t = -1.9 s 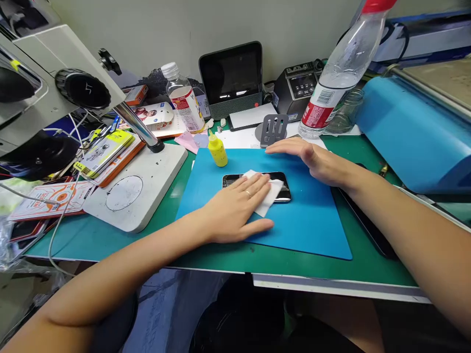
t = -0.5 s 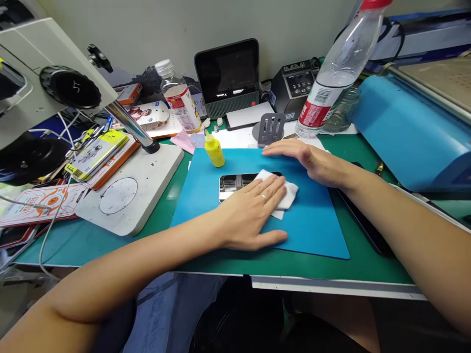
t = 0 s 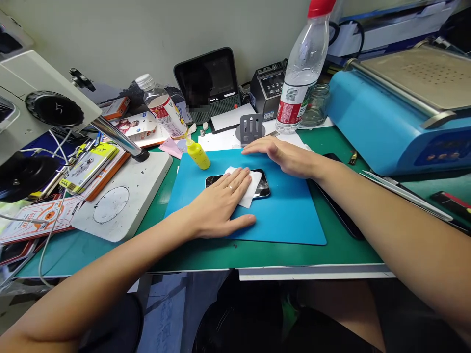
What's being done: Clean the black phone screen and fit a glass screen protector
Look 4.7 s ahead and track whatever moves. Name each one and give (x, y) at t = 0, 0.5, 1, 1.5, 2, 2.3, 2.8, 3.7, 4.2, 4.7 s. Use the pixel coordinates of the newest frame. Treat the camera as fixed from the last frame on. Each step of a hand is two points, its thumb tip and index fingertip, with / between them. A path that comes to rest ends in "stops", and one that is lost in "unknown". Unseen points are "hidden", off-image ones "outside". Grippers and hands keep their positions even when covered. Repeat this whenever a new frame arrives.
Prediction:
white cleaning cloth: (247, 185) (242, 190) (224, 187) (262, 185) (211, 189) (243, 183) (220, 194) (257, 196) (260, 199) (214, 187)
left hand: (258, 220)/(254, 178) (249, 227)/(251, 185) (238, 218)/(231, 177) (273, 220)/(270, 177) (212, 214)/(218, 181) (253, 212)/(250, 174) (223, 227)/(230, 190) (247, 215)/(263, 192) (254, 214)/(267, 191) (214, 190)/(212, 183)

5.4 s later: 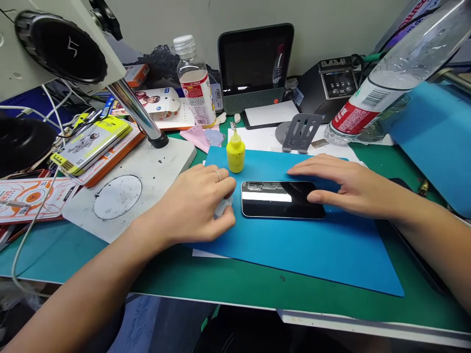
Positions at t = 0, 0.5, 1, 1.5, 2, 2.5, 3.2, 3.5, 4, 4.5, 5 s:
smartphone with black screen: (282, 200) (282, 198) (287, 202) (289, 194) (270, 194) (275, 203) (289, 211) (289, 211) (289, 211) (272, 209) (279, 203)
white cleaning cloth: (223, 205) hidden hidden hidden (227, 209) (227, 209) (261, 215) (272, 194) (271, 207) (255, 199) (253, 194)
left hand: (230, 205)/(223, 207) (259, 228)/(246, 200) (253, 219)/(251, 194) (271, 225)/(260, 162) (268, 225)/(259, 158) (252, 225)/(246, 185) (272, 210)/(248, 209) (265, 206)/(254, 182) (228, 197)/(253, 165) (226, 194)/(242, 188) (222, 190)/(233, 188)
right hand: (303, 198)/(284, 178) (303, 215)/(282, 176) (297, 229)/(274, 180) (292, 221)/(272, 174) (270, 184)/(248, 154) (282, 221)/(265, 183) (272, 216)/(264, 207) (291, 182)/(293, 192) (304, 213)/(291, 224) (266, 242)/(247, 203) (238, 265)/(241, 196)

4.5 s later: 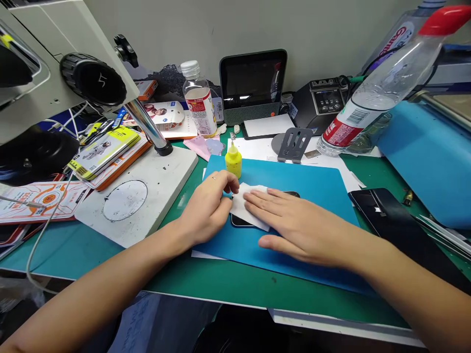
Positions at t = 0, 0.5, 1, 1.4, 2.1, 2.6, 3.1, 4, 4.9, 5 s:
smartphone with black screen: (261, 214) (269, 209) (262, 210) (270, 212) (266, 212) (266, 213) (271, 212) (262, 210) (264, 202) (274, 196)
white cleaning cloth: (249, 204) (248, 200) (282, 209) (253, 201) (300, 231) (297, 220) (245, 199) (301, 216) (317, 217) (317, 217)
left hand: (223, 199)/(237, 194) (219, 196)/(229, 194) (230, 200)/(235, 193) (241, 250)/(242, 186) (243, 231)/(240, 196) (241, 227)/(238, 196) (239, 232)/(229, 197) (242, 226)/(231, 199) (283, 249)/(271, 158) (291, 244)/(283, 155)
right hand: (257, 243)/(242, 208) (232, 265)/(237, 202) (268, 273)/(277, 207) (219, 267)/(245, 198) (282, 293)/(296, 223) (278, 273)/(294, 210) (201, 260)/(229, 194) (274, 235)/(275, 187) (285, 226)/(272, 159) (296, 218)/(275, 154)

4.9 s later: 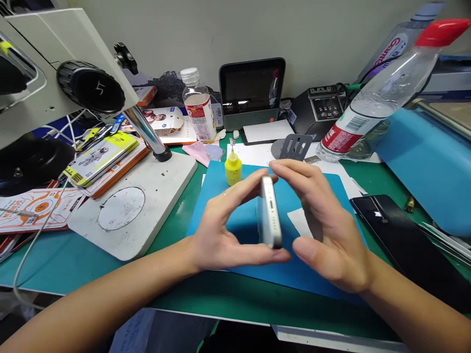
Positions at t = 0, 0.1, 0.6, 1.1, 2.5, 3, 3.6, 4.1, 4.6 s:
smartphone with black screen: (269, 214) (279, 208) (287, 208) (289, 209) (293, 211) (293, 212) (292, 214) (290, 214) (286, 211)
left hand: (288, 264)/(275, 168) (296, 259)/(288, 165) (298, 253)/(294, 168) (296, 255)/(296, 172) (295, 253)/(295, 175) (296, 253)/(296, 175) (294, 255)/(295, 176) (293, 255)/(292, 176) (290, 252)/(286, 176)
right hand: (290, 240)/(276, 169) (303, 232)/(279, 164) (299, 222)/(277, 167) (302, 225)/(280, 167) (303, 233)/(280, 170) (304, 231)/(280, 171) (306, 233)/(282, 169) (308, 233)/(282, 169) (309, 230)/(283, 166)

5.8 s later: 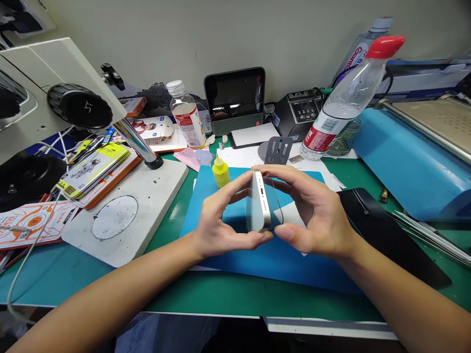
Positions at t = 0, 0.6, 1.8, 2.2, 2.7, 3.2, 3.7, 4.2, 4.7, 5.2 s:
smartphone with black screen: (258, 204) (257, 204) (237, 225) (244, 230) (253, 225) (249, 223) (251, 223) stops
black-edged glass screen protector: (274, 204) (278, 204) (287, 185) stops
small yellow squeeze bottle: (221, 173) (221, 173) (221, 173) (221, 173) (220, 172) (292, 194) (283, 209) (283, 215) (279, 221) (276, 226)
left hand: (271, 240)/(254, 172) (271, 240)/(254, 173) (234, 249)/(221, 194) (225, 248)/(215, 213) (235, 242)/(224, 210) (234, 239)/(225, 209) (236, 240)/(223, 214) (238, 241)/(227, 212) stops
right hand: (267, 229)/(259, 172) (274, 232)/(264, 173) (314, 183)/(303, 154) (300, 217)/(291, 198) (219, 185)/(219, 174) (273, 209)/(262, 182) (272, 211)/(265, 190) (276, 212)/(263, 194) (273, 216)/(259, 199) (273, 221)/(257, 206)

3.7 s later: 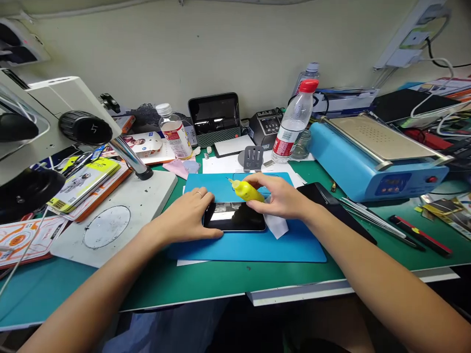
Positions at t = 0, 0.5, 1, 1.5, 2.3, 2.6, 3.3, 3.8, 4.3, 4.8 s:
small yellow squeeze bottle: (247, 192) (249, 195) (248, 200) (247, 204) (248, 206) (249, 206) (251, 208) (250, 207) (257, 200) (275, 201)
right hand: (248, 203)/(242, 187) (252, 203)/(241, 190) (250, 207)/(239, 195) (251, 211)/(238, 201) (253, 213)/(237, 202) (253, 213)/(238, 202) (254, 215)/(240, 205) (253, 214)/(239, 204) (261, 207)/(246, 196) (278, 209)/(263, 197)

